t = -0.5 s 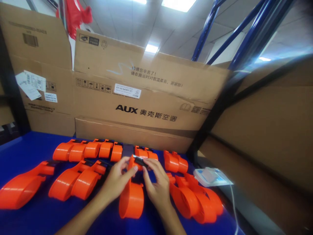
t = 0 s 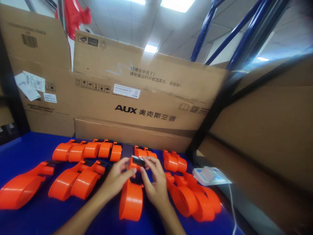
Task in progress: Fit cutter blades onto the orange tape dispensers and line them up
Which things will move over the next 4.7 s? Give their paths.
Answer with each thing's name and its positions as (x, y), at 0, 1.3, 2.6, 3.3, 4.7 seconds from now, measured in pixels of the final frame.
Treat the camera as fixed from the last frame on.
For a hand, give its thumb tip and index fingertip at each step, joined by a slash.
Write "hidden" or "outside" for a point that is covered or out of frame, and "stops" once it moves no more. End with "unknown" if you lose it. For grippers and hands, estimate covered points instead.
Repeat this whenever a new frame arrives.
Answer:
orange tape dispenser: (132, 195) (129, 199) (128, 201) (131, 204) (121, 180)
small blue plastic clip: hidden (147, 167) (141, 171) (144, 171) (116, 148)
left hand: (136, 167)/(136, 161) (137, 167)/(135, 162) (137, 168)/(135, 164) (139, 170)/(134, 153) (117, 148)/(127, 149)
right hand: (145, 167)/(143, 157) (147, 166)/(151, 166) (141, 173)/(145, 179) (150, 166)/(145, 159) (133, 175)/(135, 173)

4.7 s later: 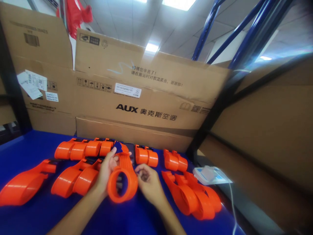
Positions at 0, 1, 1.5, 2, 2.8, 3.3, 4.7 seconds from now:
orange tape dispenser: (123, 178) (139, 183) (140, 179) (133, 162) (136, 162) (136, 172) (165, 161)
black cutter cover: hidden hidden hidden hidden hidden (120, 148) (161, 151)
small blue plastic clip: (117, 146) (132, 159) (131, 158) hidden hidden (131, 154) hidden
blue plastic side plate: (138, 174) (146, 160) (144, 162) (143, 169) (145, 167) hidden hidden
left hand: (119, 146)/(128, 148) (132, 161)/(131, 152) (130, 161)/(127, 150) (130, 163)/(129, 148) (126, 158)/(129, 148) (125, 155)/(125, 154) (127, 154)/(130, 156)
right hand: (134, 173)/(136, 171) (148, 163)/(147, 157) (144, 166)/(144, 159) (138, 175)/(145, 157) (144, 172)/(148, 155) (147, 176)/(144, 157) (167, 154)/(170, 152)

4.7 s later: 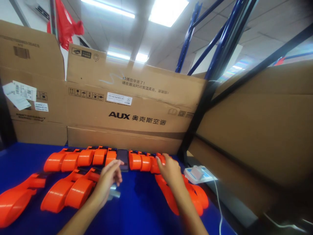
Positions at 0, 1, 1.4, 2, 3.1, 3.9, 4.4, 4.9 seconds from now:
orange tape dispenser: (169, 195) (167, 193) (163, 191) (152, 180) (111, 172) (115, 172) (123, 181) (121, 188)
left hand: (120, 161)/(124, 162) (130, 169)/(131, 172) (130, 170)/(131, 173) (132, 171)/(135, 172) (111, 154)/(115, 159) (112, 155)/(115, 162) (122, 162)/(123, 172) (124, 163)/(125, 173)
right hand: (158, 157)/(161, 155) (170, 186)/(172, 186) (171, 182)/(173, 185) (162, 172)/(164, 174) (121, 186)/(120, 186) (128, 185)/(126, 186) (126, 185)/(124, 186) (127, 182)/(126, 184)

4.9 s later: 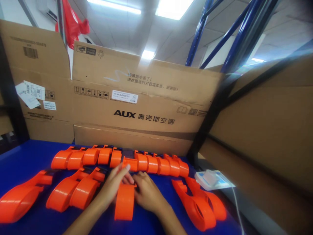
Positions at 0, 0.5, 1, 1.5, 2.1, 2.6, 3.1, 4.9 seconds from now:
metal cutter blade: hidden (145, 158) (144, 161) (144, 162) (141, 161) (138, 160) (135, 161) hidden
left hand: (129, 164)/(131, 175) (129, 165)/(129, 173) (128, 165)/(128, 160) (127, 163)/(127, 161) (129, 165)/(129, 159) (128, 163)/(127, 159) (132, 168)/(133, 162) unknown
right hand: (132, 185)/(131, 186) (148, 161)/(147, 156) (148, 162)/(147, 158) (148, 163)/(146, 159) (145, 164)/(144, 158) (147, 164)/(145, 161) (143, 166)/(140, 163) (126, 185)/(127, 183)

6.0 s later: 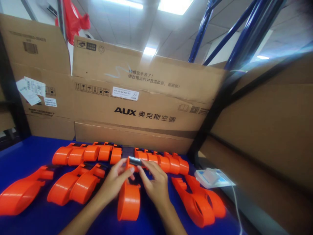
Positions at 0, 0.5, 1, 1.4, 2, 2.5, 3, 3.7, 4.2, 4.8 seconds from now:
orange tape dispenser: (129, 196) (117, 188) (117, 188) (118, 190) (124, 198) (126, 197) (126, 197) (128, 197) (130, 208) (128, 205)
black cutter cover: (135, 161) (124, 156) (125, 155) (126, 156) (129, 160) (129, 160) (129, 160) (128, 160) (135, 168) hidden
small blue plastic clip: hidden hidden hidden (146, 179) (142, 164) (137, 168) (136, 168) (136, 169) (142, 173) (135, 169)
left hand: (134, 167)/(133, 160) (124, 162)/(125, 166) (125, 161)/(125, 164) (126, 162)/(125, 165) (130, 165)/(130, 163) (131, 165)/(131, 162) (131, 165)/(130, 163) (131, 164)/(131, 163) (137, 172)/(132, 157) (140, 172)/(142, 164)
right hand: (141, 167)/(140, 160) (148, 169)/(148, 171) (149, 179)/(149, 178) (148, 181)/(144, 178) (144, 168)/(143, 165) (139, 169)/(141, 167) (140, 170)/(139, 169) (140, 172)/(136, 170) (147, 165)/(142, 157) (140, 167)/(142, 166)

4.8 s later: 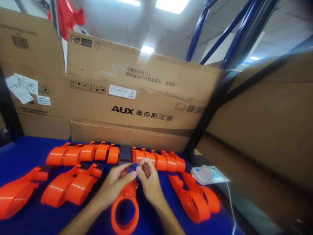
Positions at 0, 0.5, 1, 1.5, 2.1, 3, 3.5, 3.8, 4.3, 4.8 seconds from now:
orange tape dispenser: (126, 206) (117, 183) (117, 189) (124, 196) (133, 187) (138, 183) (127, 165) (126, 166) (126, 166) (135, 196)
small blue plastic clip: (133, 169) (107, 152) (114, 154) (125, 161) (127, 162) (127, 166) hidden hidden hidden (132, 169)
blue plastic side plate: hidden hidden (134, 176) (141, 171) (140, 165) (141, 166) (138, 172) (137, 173) (137, 175) hidden
left hand: (137, 172)/(140, 164) (109, 151)/(122, 152) (117, 154)/(127, 155) (126, 161)/(134, 160) (127, 163)/(127, 153) (128, 167)/(126, 151) (128, 167)/(124, 153) (129, 167)/(124, 155) (127, 165)/(125, 154) (125, 164)/(126, 165)
right hand: (138, 167)/(140, 165) (121, 192)/(123, 190) (132, 176)/(133, 178) (144, 162)/(140, 162) (141, 166)/(140, 157) (140, 171)/(139, 158) (134, 179)/(137, 159) (134, 180)/(137, 159) (134, 180)/(137, 158) (142, 169)/(135, 173)

